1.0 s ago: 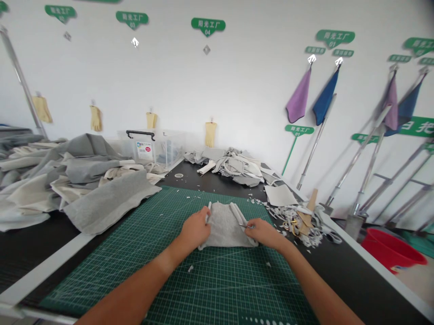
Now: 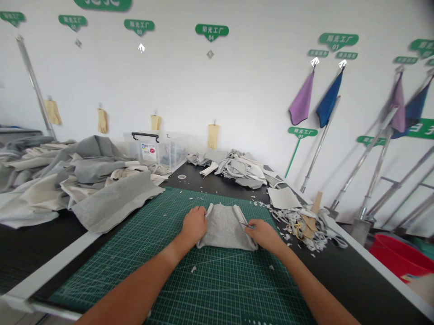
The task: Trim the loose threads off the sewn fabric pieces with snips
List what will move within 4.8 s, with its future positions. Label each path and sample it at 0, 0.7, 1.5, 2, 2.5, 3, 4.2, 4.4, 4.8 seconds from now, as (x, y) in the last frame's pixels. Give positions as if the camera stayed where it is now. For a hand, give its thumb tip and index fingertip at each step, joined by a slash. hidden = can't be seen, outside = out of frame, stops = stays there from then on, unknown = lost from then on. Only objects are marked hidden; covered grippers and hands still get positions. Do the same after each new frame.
small grey fabric piece: (225, 228) (224, 232) (224, 231) (224, 231) (218, 237) (218, 245) (230, 261) stops
left hand: (204, 217)/(206, 215) (206, 217)/(206, 214) (206, 213)/(204, 213) (203, 208)/(205, 212) (205, 204)/(203, 210) (205, 207)/(205, 211) (225, 224)/(226, 233) (225, 225)/(225, 227) (227, 229)/(229, 228)
right hand: (247, 227)/(248, 230) (243, 227)/(249, 236) (244, 226)/(248, 233) (245, 224)/(247, 228) (241, 235)/(247, 239) (239, 235)/(245, 238) (236, 225)/(235, 228) (238, 223)/(238, 229) (235, 226)/(236, 234)

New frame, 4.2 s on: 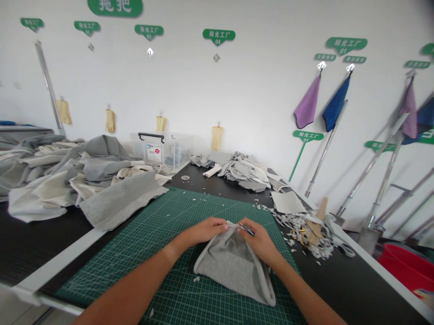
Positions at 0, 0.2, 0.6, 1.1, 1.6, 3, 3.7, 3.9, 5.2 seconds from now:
left hand: (229, 226)/(229, 235) (228, 227)/(228, 230) (231, 231)/(232, 230) (231, 229)/(232, 228) (232, 230)/(232, 230) (231, 228)/(232, 231) (228, 225)/(230, 226) (227, 223)/(228, 224) (231, 225)/(231, 227)

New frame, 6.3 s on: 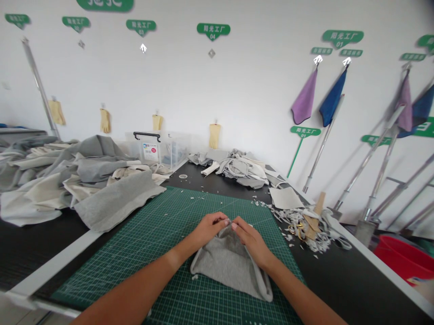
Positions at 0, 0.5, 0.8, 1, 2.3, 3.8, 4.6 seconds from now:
thread snips: (234, 222) (234, 222) (234, 222) (234, 222) (243, 216) (245, 221) (245, 221)
left hand: (229, 222)/(230, 224) (229, 222)/(230, 225) (229, 222)/(232, 225) (230, 222)/(231, 225) (225, 217)/(227, 221) (224, 223)/(229, 215) (229, 227)/(229, 226)
right hand: (236, 224)/(235, 233) (235, 225)/(234, 233) (235, 224)/(234, 233) (235, 224)/(234, 232) (243, 217)/(245, 226) (238, 222)/(240, 229) (237, 222)/(238, 228)

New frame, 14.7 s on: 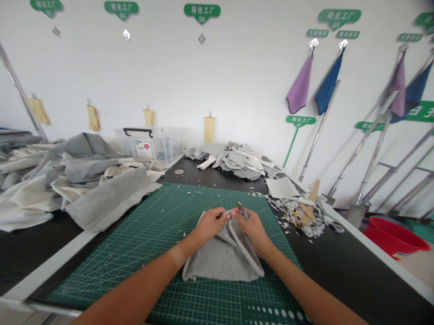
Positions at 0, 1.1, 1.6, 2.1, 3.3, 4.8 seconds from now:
thread snips: (243, 210) (242, 211) (235, 208) (233, 209) (241, 211) (231, 211)
left hand: (230, 216)/(225, 223) (229, 215)/(227, 218) (227, 214)/(226, 216) (227, 210)/(227, 214) (229, 215)/(230, 216) (226, 212)/(225, 216)

